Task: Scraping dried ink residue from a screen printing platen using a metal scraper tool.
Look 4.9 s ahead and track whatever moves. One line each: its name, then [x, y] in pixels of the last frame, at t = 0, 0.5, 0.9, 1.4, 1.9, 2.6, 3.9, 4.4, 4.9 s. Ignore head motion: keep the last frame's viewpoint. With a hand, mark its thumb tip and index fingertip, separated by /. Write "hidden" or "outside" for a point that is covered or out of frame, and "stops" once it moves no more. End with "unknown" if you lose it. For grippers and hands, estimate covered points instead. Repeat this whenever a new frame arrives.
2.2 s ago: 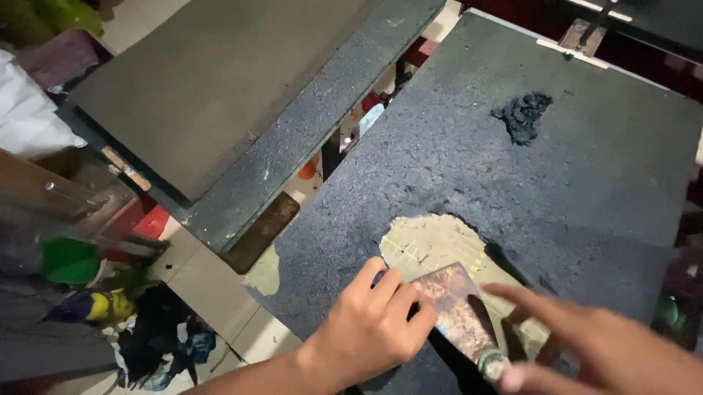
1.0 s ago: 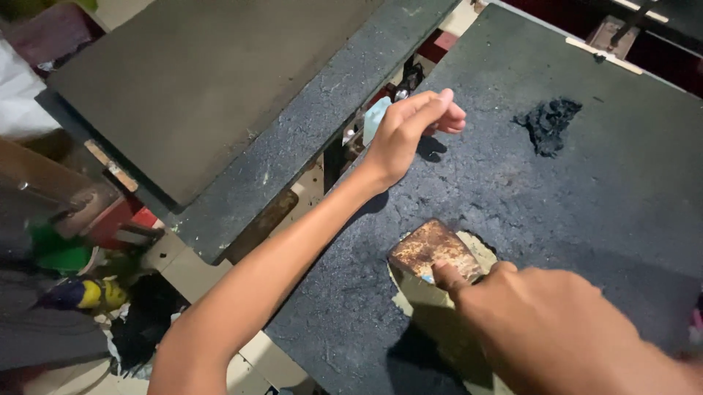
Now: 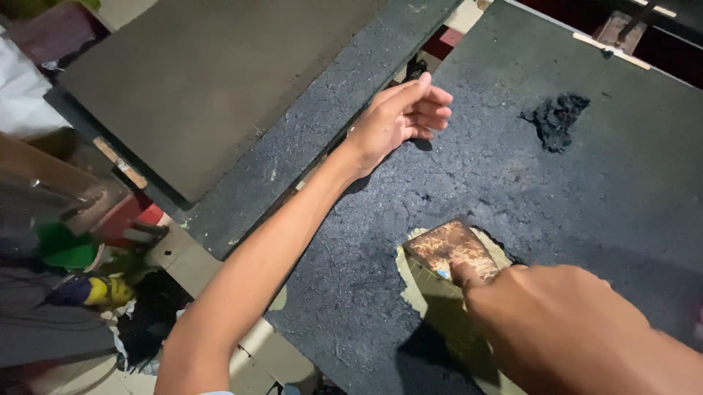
metal scraper with white handle: [467, 258] [469, 243] [478, 257] [456, 254] [476, 256] [477, 253] [476, 267] [458, 283] [461, 303]
left hand: [426, 82]/[449, 102] [430, 87]/[447, 110] [435, 93]/[446, 121] [437, 93]/[452, 124] [443, 103]/[451, 133] stops
right hand: [529, 315]/[481, 289] [519, 288]/[485, 274] [514, 302]/[503, 296] [487, 310]/[483, 303] [496, 313]/[491, 294] [512, 312]/[473, 273] [473, 234]/[521, 249] [446, 261]/[510, 267] [453, 284]/[517, 286]

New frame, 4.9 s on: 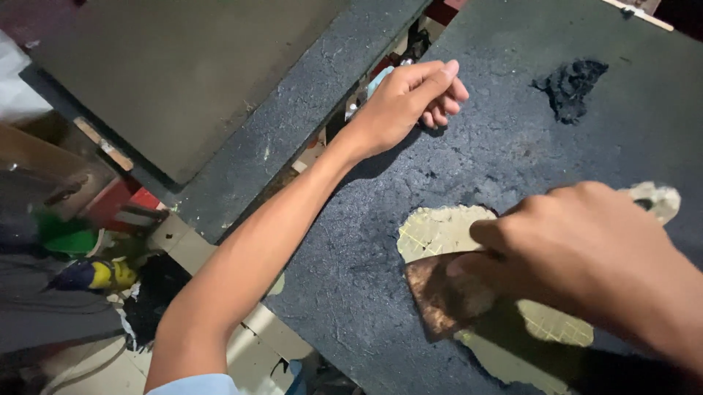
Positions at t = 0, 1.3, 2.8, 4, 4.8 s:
metal scraper with white handle: [467, 285] [471, 279] [459, 251] [465, 247] [452, 253]
left hand: [451, 71]/[459, 105] [444, 70]/[456, 101] [434, 58]/[454, 84] [426, 48]/[447, 73] [405, 37]/[435, 52]
right hand: [459, 266]/[527, 268] [476, 271]/[539, 267] [480, 292]/[514, 266] [468, 292]/[511, 259] [437, 284]/[472, 241]

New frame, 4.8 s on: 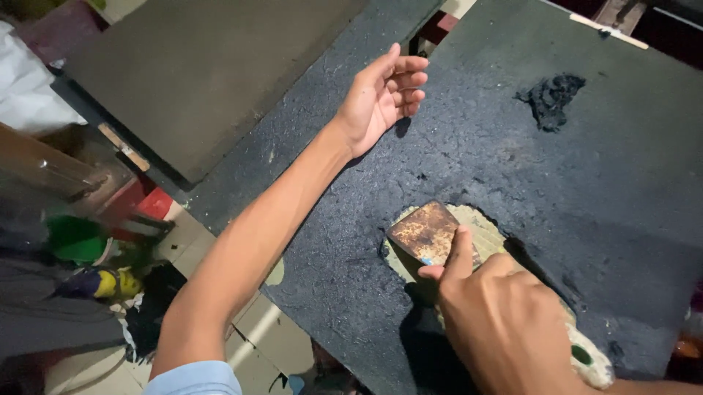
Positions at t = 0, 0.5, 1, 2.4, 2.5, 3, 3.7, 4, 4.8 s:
metal scraper with white handle: [442, 244] [436, 235] [509, 234] [443, 252] [438, 248] [433, 250] [446, 244] [433, 250] [488, 212]
left hand: [398, 50]/[425, 64] [387, 37]/[423, 52] [425, 241]/[360, 254] [389, 233]/[356, 255] [389, 231]/[354, 252] [384, 228]/[348, 245] [385, 222]/[352, 243] [382, 223]/[346, 243] [405, 252]/[368, 233]
right hand: [428, 272]/[461, 232] [433, 262]/[458, 219] [524, 256]/[553, 251] [483, 281]/[460, 262] [479, 282]/[445, 253] [470, 283]/[432, 241] [490, 276]/[460, 234] [461, 272]/[450, 263] [527, 247]/[533, 236]

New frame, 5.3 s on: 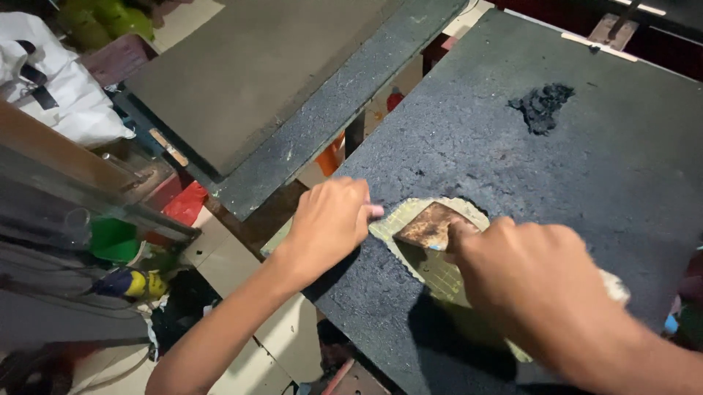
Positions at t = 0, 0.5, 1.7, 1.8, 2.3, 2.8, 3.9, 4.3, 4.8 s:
metal scraper with white handle: [445, 230] [423, 219] [448, 256] [444, 255] [418, 224] [411, 222] [460, 282] [459, 298] [455, 233]
left hand: [371, 198]/[352, 203] [399, 150]/[371, 144] [503, 104]/[501, 109] [511, 97]/[523, 96] [523, 102]/[544, 42] [404, 137]/[415, 86] [409, 238]/[414, 245] [398, 245]/[405, 239] [386, 212]/[400, 194]
right hand: [475, 257]/[478, 250] [458, 260]/[437, 269] [503, 313]/[466, 266] [493, 323]/[458, 272] [457, 274]/[454, 265] [458, 275]/[438, 244] [422, 242]/[418, 221] [420, 244]/[426, 242] [418, 217]/[410, 214]

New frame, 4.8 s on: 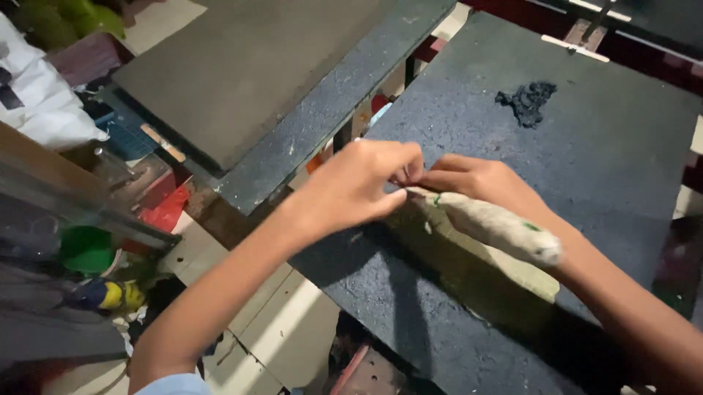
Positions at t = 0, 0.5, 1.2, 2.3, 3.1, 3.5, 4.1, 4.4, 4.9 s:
metal scraper with white handle: [467, 214] [458, 256] [446, 165] [452, 206] [455, 252] [446, 190] [450, 256] [474, 195] [466, 237]
left hand: [400, 196]/[415, 178] [397, 210]/[398, 215] [373, 155]/[383, 155] [397, 194]/[407, 191] [404, 187]/[404, 197] [387, 174]/[392, 172] [394, 197]/[404, 201] [399, 182]/[408, 179] [403, 211]/[409, 203]
right hand: [430, 201]/[422, 199] [429, 215]/[430, 216] [420, 165]/[418, 173] [424, 195]/[424, 201] [422, 202]/[425, 207] [421, 179]/[410, 173] [432, 207]/[435, 210] [435, 193]/[423, 185] [434, 209]/[438, 209]

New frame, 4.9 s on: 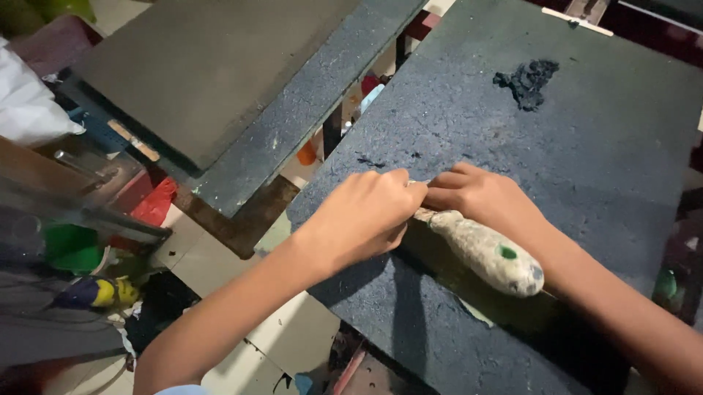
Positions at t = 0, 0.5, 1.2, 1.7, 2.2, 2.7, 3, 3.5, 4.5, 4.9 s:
metal scraper with white handle: [464, 238] [462, 202] [450, 204] [453, 204] [475, 148] outside [609, 377] [693, 363] [691, 322] outside
left hand: [396, 213]/[402, 204] [394, 195]/[399, 192] [397, 194]/[402, 193] [394, 197]/[395, 198] [396, 162]/[403, 166] [407, 188]/[418, 151] [385, 178]/[380, 176] [373, 170]/[375, 182] [606, 150]/[631, 130] [649, 213]/[666, 180]
right hand: [430, 208]/[433, 208] [432, 198]/[446, 207] [438, 194]/[433, 199] [441, 202]/[440, 210] [445, 170]/[429, 158] [630, 286]/[622, 248] [604, 298]/[583, 269] [651, 314]/[609, 281] [638, 262]/[628, 239] [648, 181]/[654, 211]

